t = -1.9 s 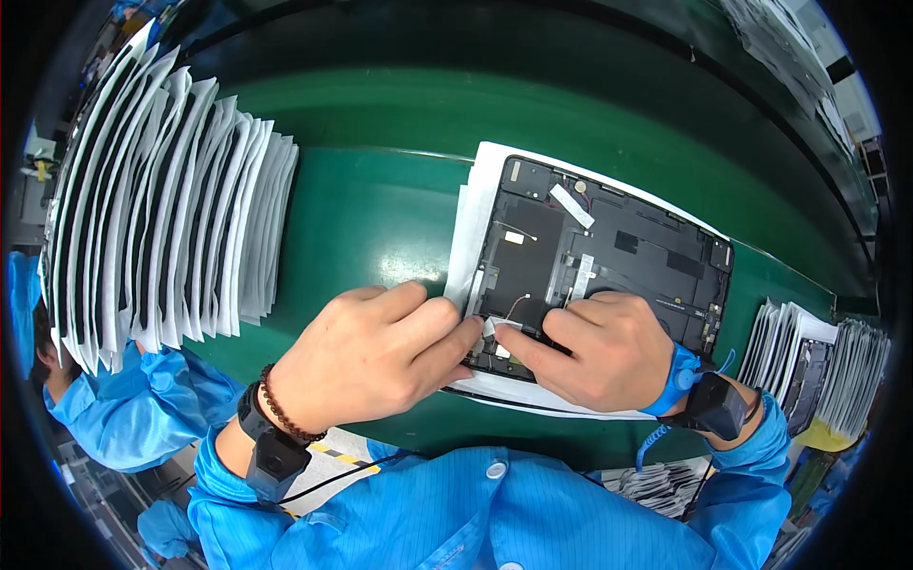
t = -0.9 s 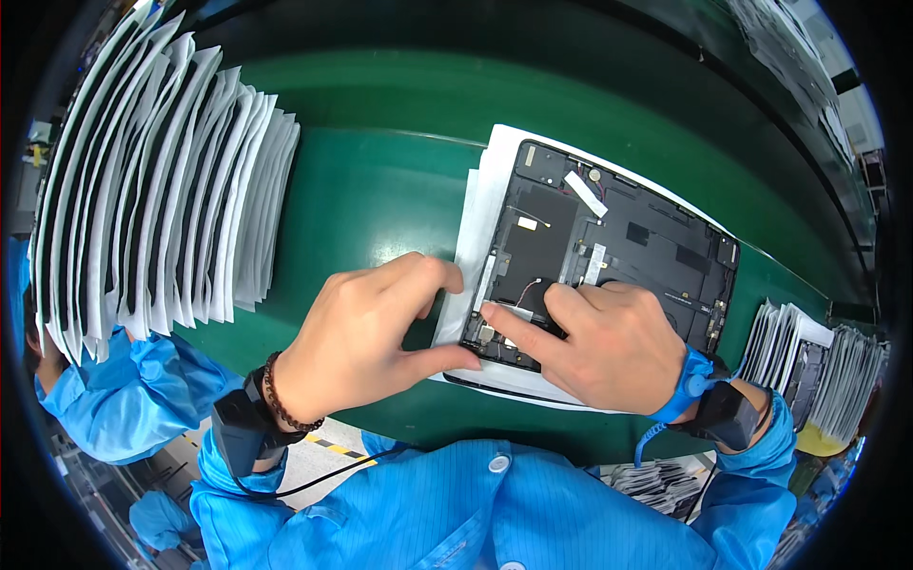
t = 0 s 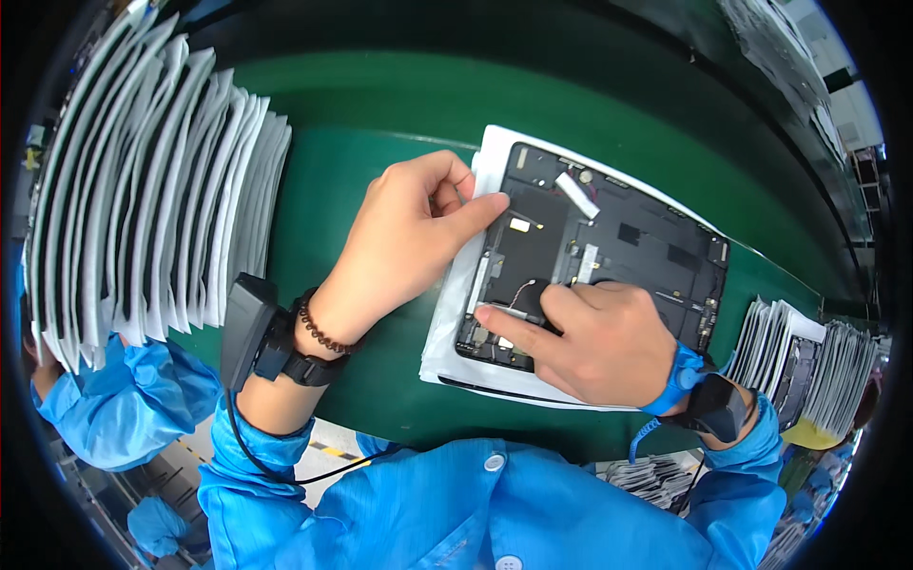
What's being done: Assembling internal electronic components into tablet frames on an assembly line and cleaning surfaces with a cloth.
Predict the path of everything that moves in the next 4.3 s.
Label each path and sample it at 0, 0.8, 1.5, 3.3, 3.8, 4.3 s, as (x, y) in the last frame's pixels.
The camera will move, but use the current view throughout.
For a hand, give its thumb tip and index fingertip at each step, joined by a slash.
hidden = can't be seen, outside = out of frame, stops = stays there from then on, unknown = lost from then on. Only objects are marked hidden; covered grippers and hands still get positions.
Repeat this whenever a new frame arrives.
black tablet frame with white protective sheet: (596, 268) (597, 269) (532, 367) (512, 386) (498, 416) (319, 497)
left hand: (496, 203)/(468, 211) (518, 214)/(472, 144) (317, 376)/(343, 322) (288, 381)/(331, 328) (266, 440)/(282, 317) (123, 467)/(124, 323)
right hand: (547, 347)/(493, 312) (688, 305)/(735, 257) (738, 355)/(716, 277) (740, 314)/(694, 294) (761, 340)/(714, 303) (784, 469)/(741, 336)

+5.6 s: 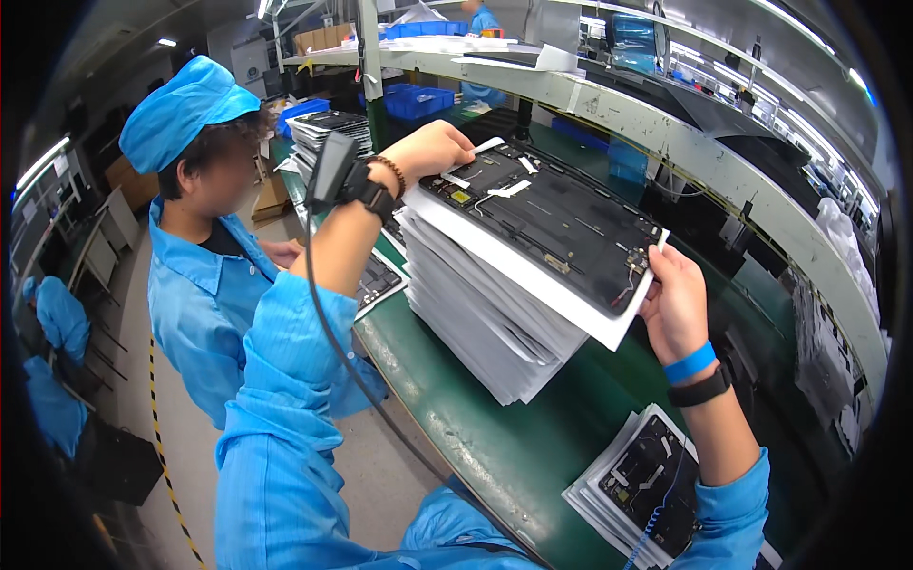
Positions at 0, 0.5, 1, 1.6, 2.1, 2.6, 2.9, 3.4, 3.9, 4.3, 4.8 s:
black tablet frame with white protective sheet: (542, 221) (540, 229) (540, 235) (539, 243) (524, 240) (554, 262) (554, 262) (554, 262) hidden hidden hidden
left hand: (470, 160)/(473, 160) (470, 171)/(473, 167) (466, 173)/(465, 174) (460, 175)/(461, 174) (455, 173)/(454, 168) (556, 240)/(555, 209) (536, 227)/(540, 199) (497, 160)/(504, 136) (500, 472)/(514, 465) (575, 505)/(592, 492) (584, 499)/(600, 485)
right hand: (654, 242)/(636, 243) (619, 253)/(611, 265) (616, 263)/(608, 269) (612, 270)/(606, 273) (746, 400)/(728, 373) (739, 496)/(719, 487) (687, 516)/(688, 500) (613, 483)/(619, 475) stops

